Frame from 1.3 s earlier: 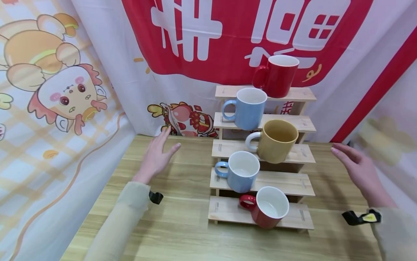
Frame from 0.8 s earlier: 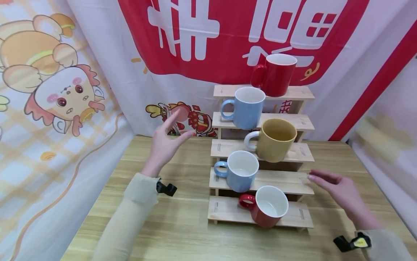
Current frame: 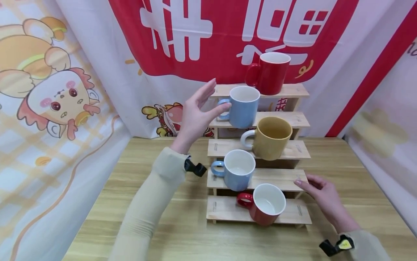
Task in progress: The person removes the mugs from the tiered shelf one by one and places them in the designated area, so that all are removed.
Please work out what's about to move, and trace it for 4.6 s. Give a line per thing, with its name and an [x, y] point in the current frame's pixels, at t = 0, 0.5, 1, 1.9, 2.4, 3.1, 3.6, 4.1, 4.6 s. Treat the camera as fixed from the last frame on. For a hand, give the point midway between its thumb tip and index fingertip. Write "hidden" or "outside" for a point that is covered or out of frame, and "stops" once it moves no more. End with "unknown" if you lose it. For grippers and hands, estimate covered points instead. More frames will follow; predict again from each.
red mug: [272, 73] [272, 73] [272, 74] [267, 73] [256, 72] [256, 72] [248, 70] [222, 66] [186, 77]
left hand: [217, 92] [239, 67] [251, 68] [245, 67] [235, 67] [238, 65] [229, 66] [201, 63] [166, 81]

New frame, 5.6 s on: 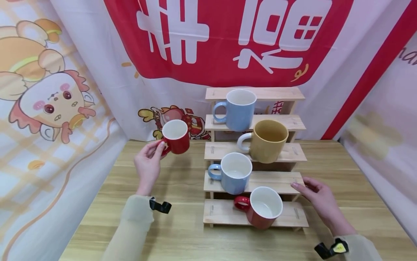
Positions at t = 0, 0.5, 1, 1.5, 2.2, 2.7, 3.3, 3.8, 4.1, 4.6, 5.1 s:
red mug: [177, 136] [183, 151] [182, 151] [182, 152] [179, 149] stops
light blue mug: [240, 110] [240, 110] [240, 110] [240, 110] [240, 110] [240, 110] [240, 110] [240, 110] [240, 110] [239, 111] [229, 111]
left hand: [160, 141] [170, 154] [171, 155] [173, 156] [181, 127] [202, 114] [212, 109] [219, 103] [220, 102] [220, 104] [210, 107]

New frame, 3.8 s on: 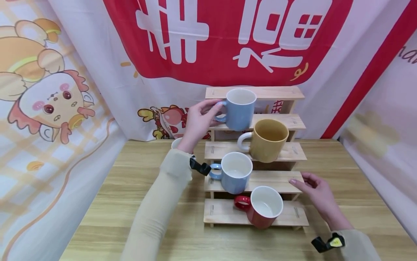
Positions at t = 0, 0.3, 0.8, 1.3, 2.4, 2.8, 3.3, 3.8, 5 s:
light blue mug: [240, 109] [240, 110] [239, 110] [229, 111] [169, 113] [154, 120] [152, 134] [156, 142] [161, 149]
left hand: [219, 102] [220, 102] [220, 104] [209, 107] [150, 116] [137, 125] [138, 137] [144, 145] [150, 154]

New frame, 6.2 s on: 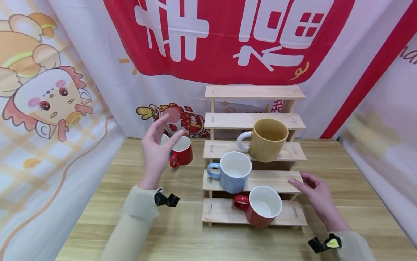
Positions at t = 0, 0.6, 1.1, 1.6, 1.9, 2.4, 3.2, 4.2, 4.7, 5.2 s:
yellow mug with white handle: [268, 140] [268, 140] [268, 140] [268, 140] [268, 140] [265, 136] [231, 113] [158, 123] [141, 136] [132, 139]
left hand: [172, 122] [231, 130] [248, 138] [247, 134] [247, 134] [243, 131] [205, 114] [139, 132] [124, 145] [118, 147]

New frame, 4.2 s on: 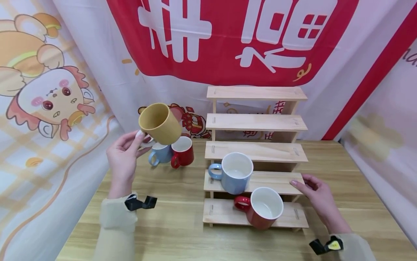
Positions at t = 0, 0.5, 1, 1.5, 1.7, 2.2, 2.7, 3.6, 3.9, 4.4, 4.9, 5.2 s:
yellow mug with white handle: [160, 124] [144, 136] [134, 140] [135, 146] stops
left hand: [141, 132] [126, 145] [120, 147] [123, 152] [126, 153] [126, 153] [124, 137] [167, 137] [184, 148] [207, 166] [212, 167] [214, 166]

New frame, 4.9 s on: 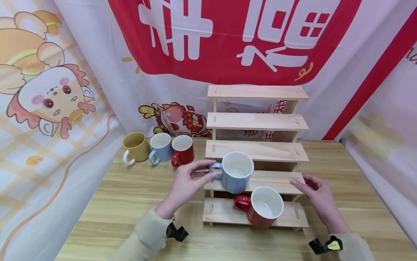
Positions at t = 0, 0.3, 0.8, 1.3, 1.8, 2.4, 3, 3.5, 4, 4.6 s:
light blue mug: [237, 173] [237, 172] [237, 172] [237, 173] [232, 171] [208, 165] [167, 160] [143, 166] [135, 174] [134, 173]
left hand: [212, 167] [214, 165] [217, 164] [216, 165] [211, 166] [185, 163] [144, 165] [124, 174] [119, 181] [120, 181]

